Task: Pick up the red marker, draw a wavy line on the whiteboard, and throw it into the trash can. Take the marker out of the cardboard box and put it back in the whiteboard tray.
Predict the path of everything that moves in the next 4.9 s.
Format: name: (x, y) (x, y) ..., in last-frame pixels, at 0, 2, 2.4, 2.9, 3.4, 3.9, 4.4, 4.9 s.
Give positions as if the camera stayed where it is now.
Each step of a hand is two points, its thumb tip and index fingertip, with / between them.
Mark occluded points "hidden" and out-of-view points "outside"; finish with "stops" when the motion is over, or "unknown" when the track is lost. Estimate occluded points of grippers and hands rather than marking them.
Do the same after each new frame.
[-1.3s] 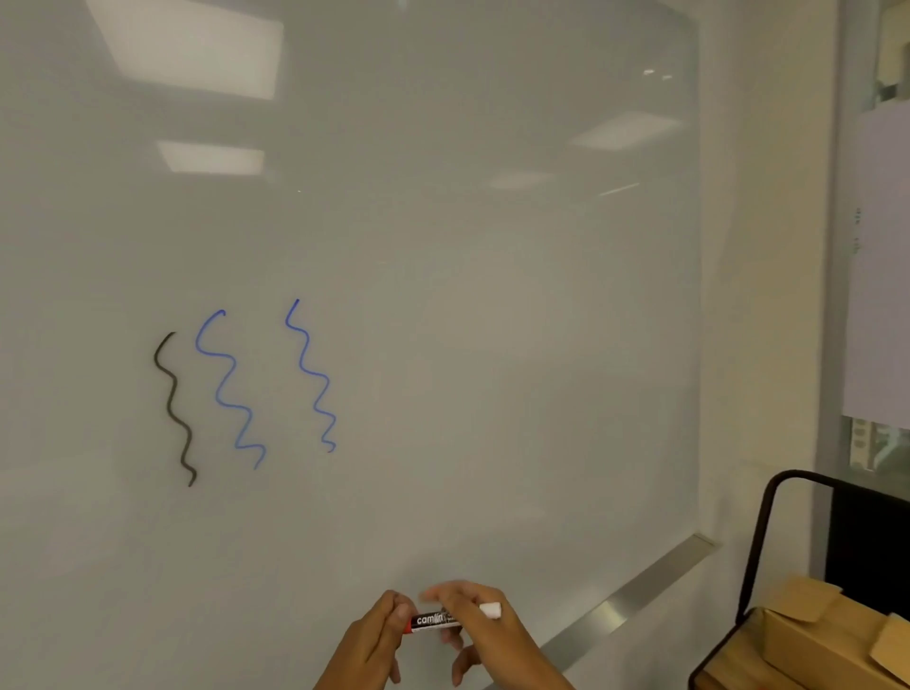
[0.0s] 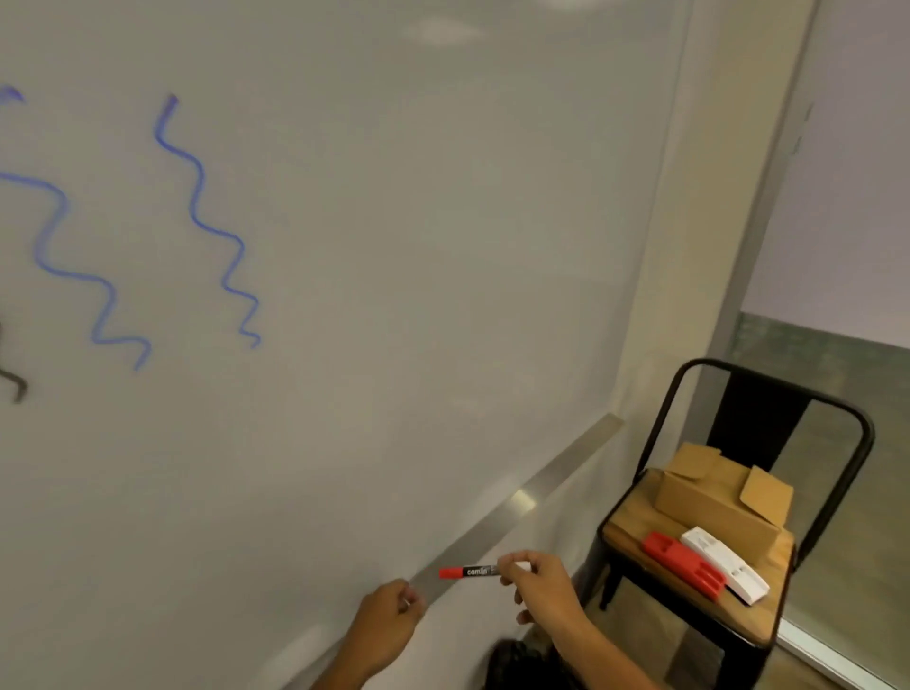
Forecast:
red-capped marker: (479, 572) (543, 686) outside outside outside hidden hidden hidden
cardboard box: (725, 501) (725, 501) (725, 501) (725, 501) (725, 501) (725, 501) (704, 508) (710, 511)
left hand: (426, 606)/(418, 616) outside (530, 685)/outside (557, 634)/(556, 649) (602, 555)/(595, 560) (678, 510)/(670, 507) (724, 490)/(703, 475) (714, 481)/(681, 455)
right hand: (508, 569)/(500, 574) outside outside (588, 668)/(585, 682) (660, 580)/(651, 575) (735, 533)/(737, 517) (755, 499)/(777, 490) (732, 492)/(777, 473)

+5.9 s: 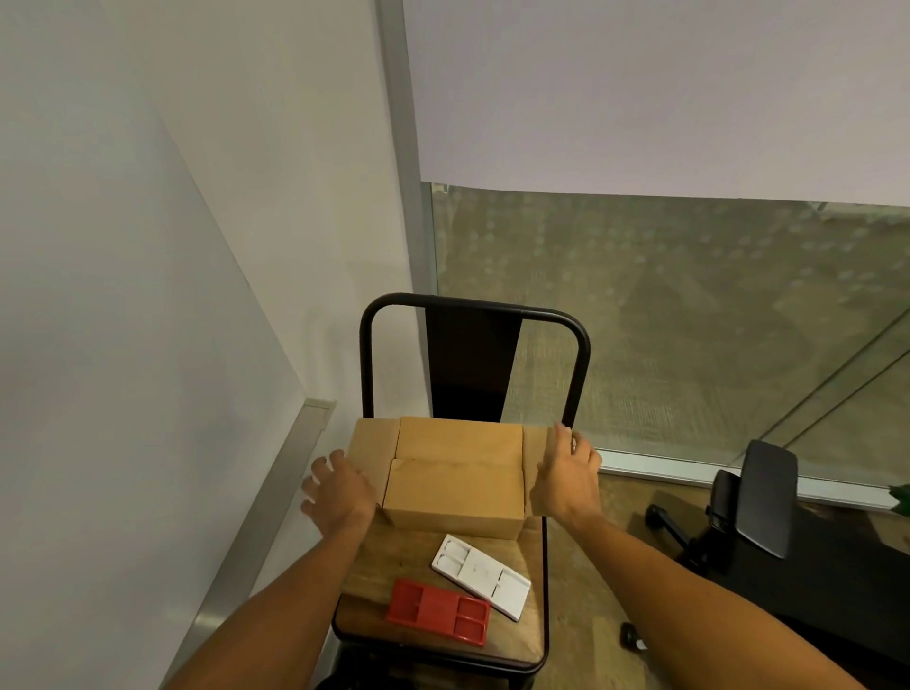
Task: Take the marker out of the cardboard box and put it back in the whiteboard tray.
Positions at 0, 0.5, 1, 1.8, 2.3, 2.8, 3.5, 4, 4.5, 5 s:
blue-capped marker: hidden hidden (464, 483) (464, 483) (464, 483) (456, 473) (461, 462) (465, 454) (453, 448) (467, 586)
bunch of black and red markers: hidden hidden (466, 512) (466, 512) (466, 512) (466, 512) (468, 506) (467, 485) (437, 487) (446, 689)
left hand: (359, 476)/(340, 458) (427, 479)/(431, 445) (431, 511)/(426, 513) (409, 533)/(436, 512) (412, 534)/(431, 522) (440, 495)/(445, 497) (449, 517)/(455, 504) (448, 498)/(453, 490) (432, 489)/(419, 487) (429, 648)/(404, 637)
right hand: (540, 481)/(555, 428) (499, 475)/(498, 460) (491, 507)/(496, 530) (504, 486)/(492, 428) (485, 438)/(485, 422) (471, 474)/(463, 459) (467, 476)/(470, 471) (469, 466)/(469, 463) (447, 441)/(465, 475) (446, 561)/(488, 595)

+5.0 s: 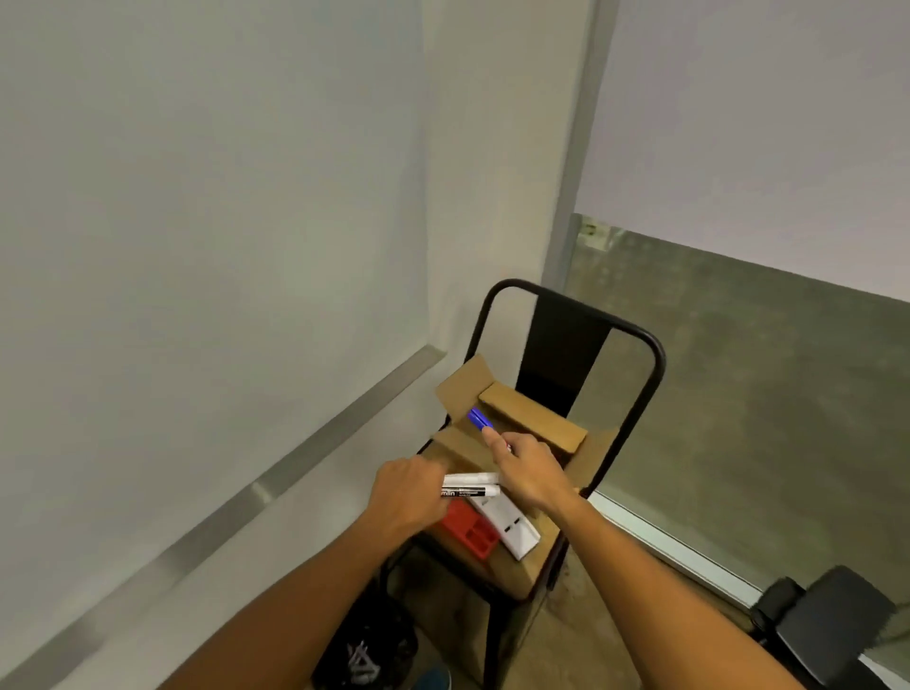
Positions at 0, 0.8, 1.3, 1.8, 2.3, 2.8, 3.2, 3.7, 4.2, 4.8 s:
blue-capped marker: (493, 434) (26, 681) outside hidden outside outside outside outside outside outside
bunch of black and red markers: (455, 485) outside outside hidden outside outside outside outside outside outside
left hand: (451, 488)/(438, 478) outside outside unknown
right hand: (486, 426)/(504, 466) outside/(91, 685) outside unknown

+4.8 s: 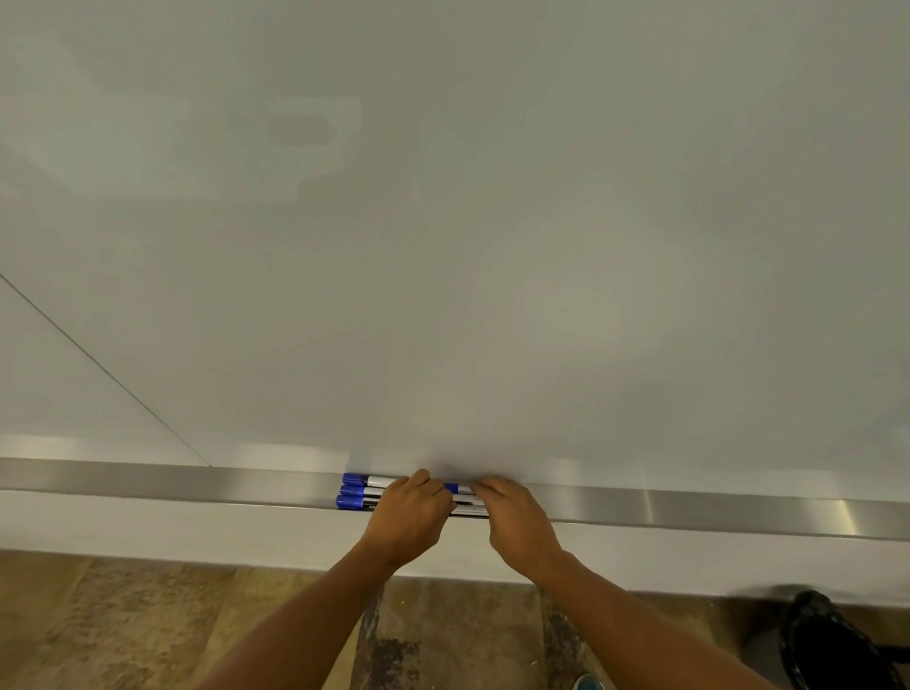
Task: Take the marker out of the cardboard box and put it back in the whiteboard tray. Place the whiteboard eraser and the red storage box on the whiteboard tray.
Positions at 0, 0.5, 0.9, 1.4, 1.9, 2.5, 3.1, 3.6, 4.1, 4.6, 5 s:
bunch of black and red markers: (455, 505) (484, 507) (467, 508) stops
left hand: (439, 538)/(437, 522) (486, 508)/(484, 492) (600, 543)/(597, 498) outside outside outside outside outside outside outside outside
right hand: (485, 514)/(471, 482) (541, 514)/(535, 489) (650, 563)/(671, 522) outside outside outside outside outside outside outside outside

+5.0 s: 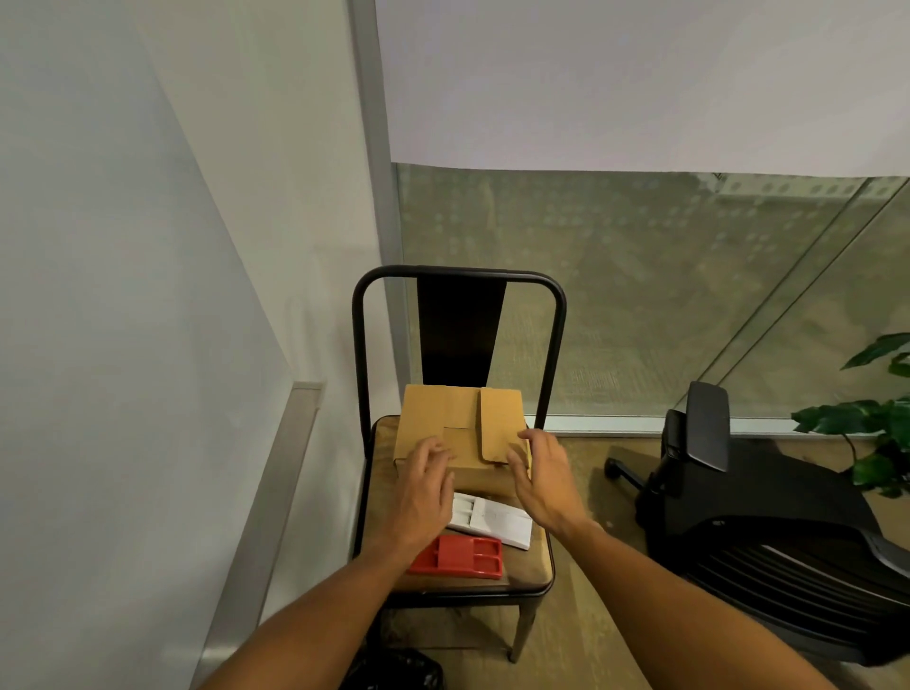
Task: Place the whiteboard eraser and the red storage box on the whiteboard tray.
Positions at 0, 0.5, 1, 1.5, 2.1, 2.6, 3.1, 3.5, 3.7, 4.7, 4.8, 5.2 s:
white whiteboard eraser: (489, 519) (488, 519) (490, 512) (491, 521) outside outside hidden hidden hidden hidden hidden hidden
left hand: (452, 473)/(453, 450) (450, 500)/(450, 502) (459, 499)/(465, 495) (451, 525)/(437, 509) outside unknown
right hand: (512, 451)/(519, 433) (520, 521)/(532, 510) (520, 503)/(522, 507) (515, 540)/(531, 499) outside outside unknown

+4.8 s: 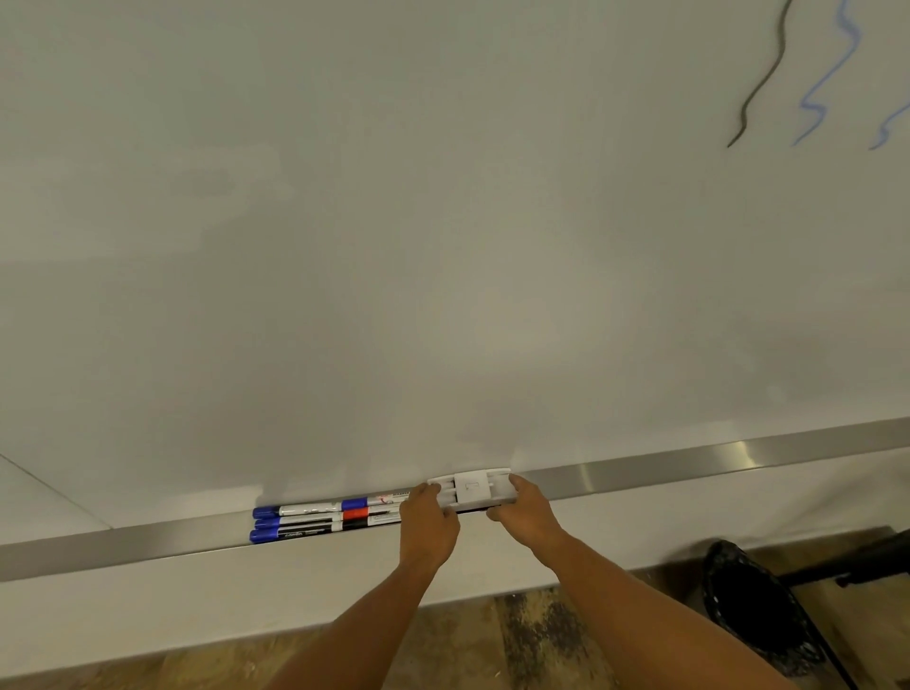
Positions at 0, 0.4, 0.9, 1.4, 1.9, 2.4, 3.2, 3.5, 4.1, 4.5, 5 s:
red plastic storage box: outside outside outside outside outside outside outside outside outside outside (736, 550)
left hand: (448, 508)/(438, 485) (435, 504)/(427, 485) (514, 509)/(510, 489) (793, 570)/(783, 546) outside outside outside outside outside outside/(864, 581) (730, 578)/(688, 559)
right hand: (495, 514)/(504, 485) (487, 519)/(489, 484) (594, 504)/(609, 481) outside outside outside outside outside outside outside (778, 556)/(765, 540)

